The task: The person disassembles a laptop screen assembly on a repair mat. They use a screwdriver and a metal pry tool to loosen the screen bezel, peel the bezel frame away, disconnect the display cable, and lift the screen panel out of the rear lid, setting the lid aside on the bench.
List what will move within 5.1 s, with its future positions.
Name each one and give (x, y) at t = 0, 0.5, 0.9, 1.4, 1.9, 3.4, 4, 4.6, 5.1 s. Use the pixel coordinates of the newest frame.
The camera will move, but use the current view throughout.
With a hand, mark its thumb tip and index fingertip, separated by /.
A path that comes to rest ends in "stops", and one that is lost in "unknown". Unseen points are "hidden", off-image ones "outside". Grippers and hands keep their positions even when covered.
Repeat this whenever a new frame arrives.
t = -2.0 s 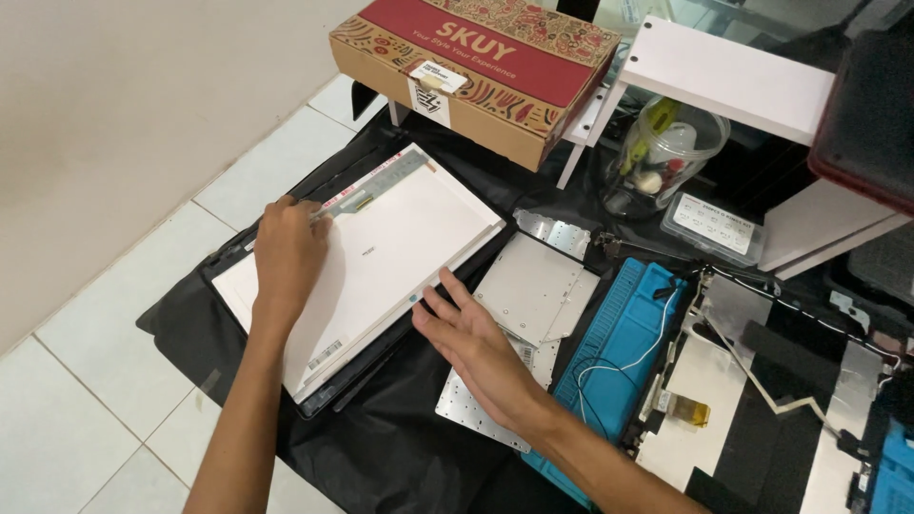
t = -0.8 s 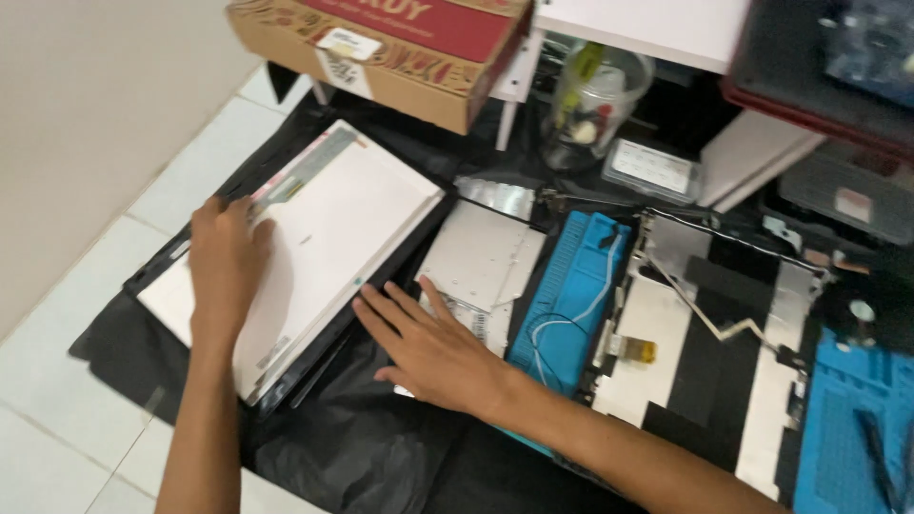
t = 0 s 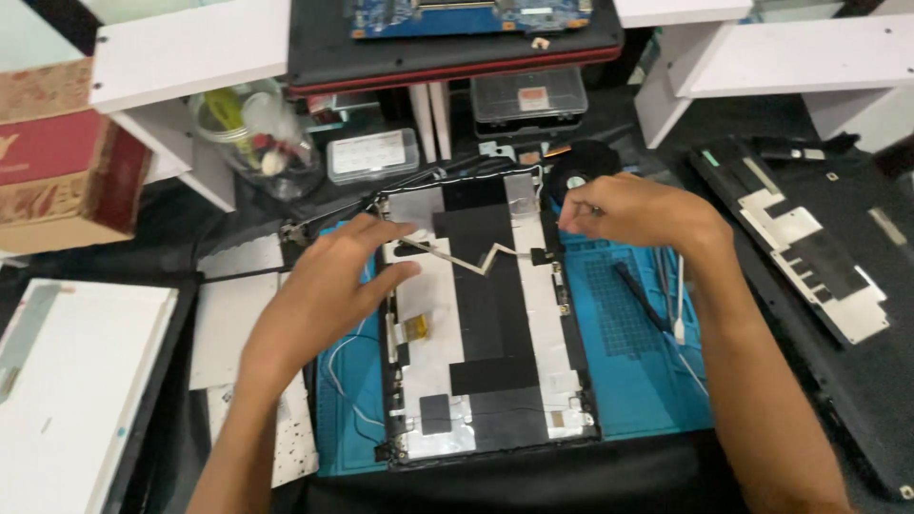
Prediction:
metal tweezers: (665, 283) (665, 283) (668, 270) (585, 233) (578, 236) (619, 180) (395, 182) (393, 175) (406, 177)
grey display cable with yellow connector: (428, 253) (428, 253) (428, 253) (428, 253) (428, 253) (428, 253) (428, 253) (428, 253) (409, 224)
left hand: (415, 268)/(410, 229) (543, 249)/(546, 231) (535, 246)/(542, 230) (530, 256)/(535, 237) (531, 255)/(535, 236) (358, 198)/(351, 186) (358, 193)/(348, 179) (350, 175)/(359, 166) (375, 187)/(375, 173)
right hand: (579, 219)/(569, 219) (650, 251)/(669, 255) (649, 265)/(680, 264) (597, 242)/(589, 236) (592, 242)/(582, 234) (629, 212)/(630, 207) (412, 189)/(408, 177) (405, 185)/(403, 173) (411, 192)/(409, 182)

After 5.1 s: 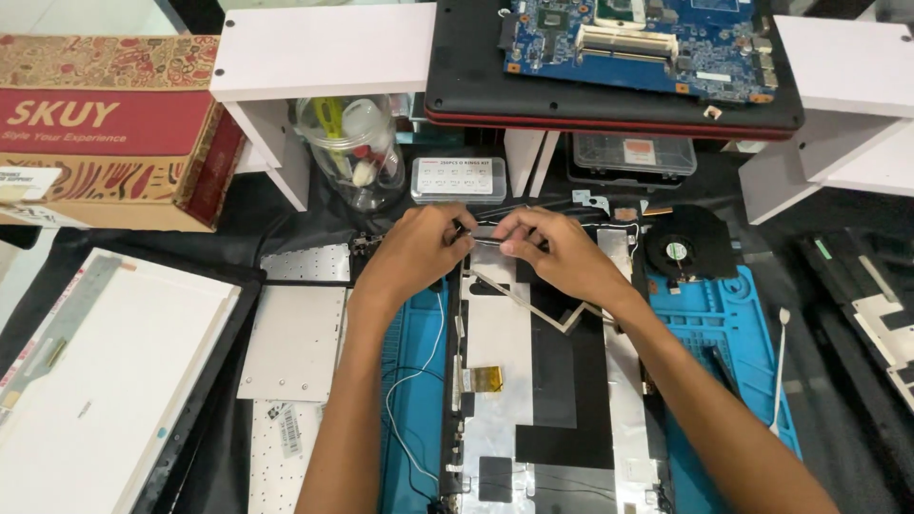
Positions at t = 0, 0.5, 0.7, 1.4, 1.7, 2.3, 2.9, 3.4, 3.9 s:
metal tweezers: (503, 238) (497, 263) (497, 264) (494, 285) (492, 291) (495, 294) (501, 320) (511, 311) (543, 290)
grey display cable with yellow connector: (488, 281) (483, 284) (486, 282) (471, 279) (470, 281) (476, 285) (473, 317) (475, 307) (474, 284)
left hand: (468, 242)/(469, 227) (443, 235)/(457, 234) (444, 233)/(458, 232) (444, 233)/(457, 233) (442, 235)/(451, 238) (432, 237)/(448, 236) (422, 265)/(437, 263) (413, 264)/(430, 265) (401, 266)/(408, 239)
right hand: (501, 252)/(499, 241) (507, 268)/(502, 258) (505, 271)/(498, 261) (503, 292)/(501, 282) (505, 299)/(501, 289) (505, 296)/(500, 289) (511, 321)/(499, 317) (516, 315)/(505, 312) (561, 303)/(552, 283)

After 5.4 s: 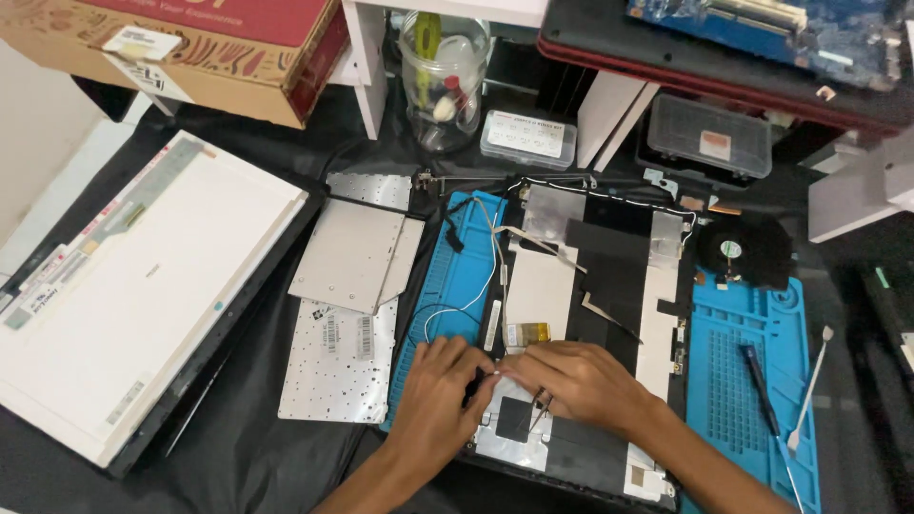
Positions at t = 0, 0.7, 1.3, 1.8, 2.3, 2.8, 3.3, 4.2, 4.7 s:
metal tweezers: (541, 408) (531, 406) (542, 398) (554, 396) (572, 461) (609, 311) (531, 261) (298, 199) (663, 262)
grey display cable with yellow connector: (514, 243) (514, 243) (514, 243) (502, 245) (522, 295) (540, 282) (487, 282) (163, 270) (202, 231)
left hand: (492, 383)/(486, 376) (491, 385)/(484, 386) (491, 387)/(480, 390) (493, 386)/(486, 379) (509, 342)/(513, 318) (518, 337)/(554, 319) (484, 340)/(495, 317) (163, 247)/(148, 239) (474, 283)/(472, 268)
right hand: (525, 382)/(509, 366) (533, 379)/(510, 368) (534, 384)/(510, 370) (535, 373)/(517, 353) (523, 411)/(524, 373) (569, 320)/(562, 330) (495, 259)/(494, 267) (269, 225)/(268, 206) (634, 271)/(634, 272)

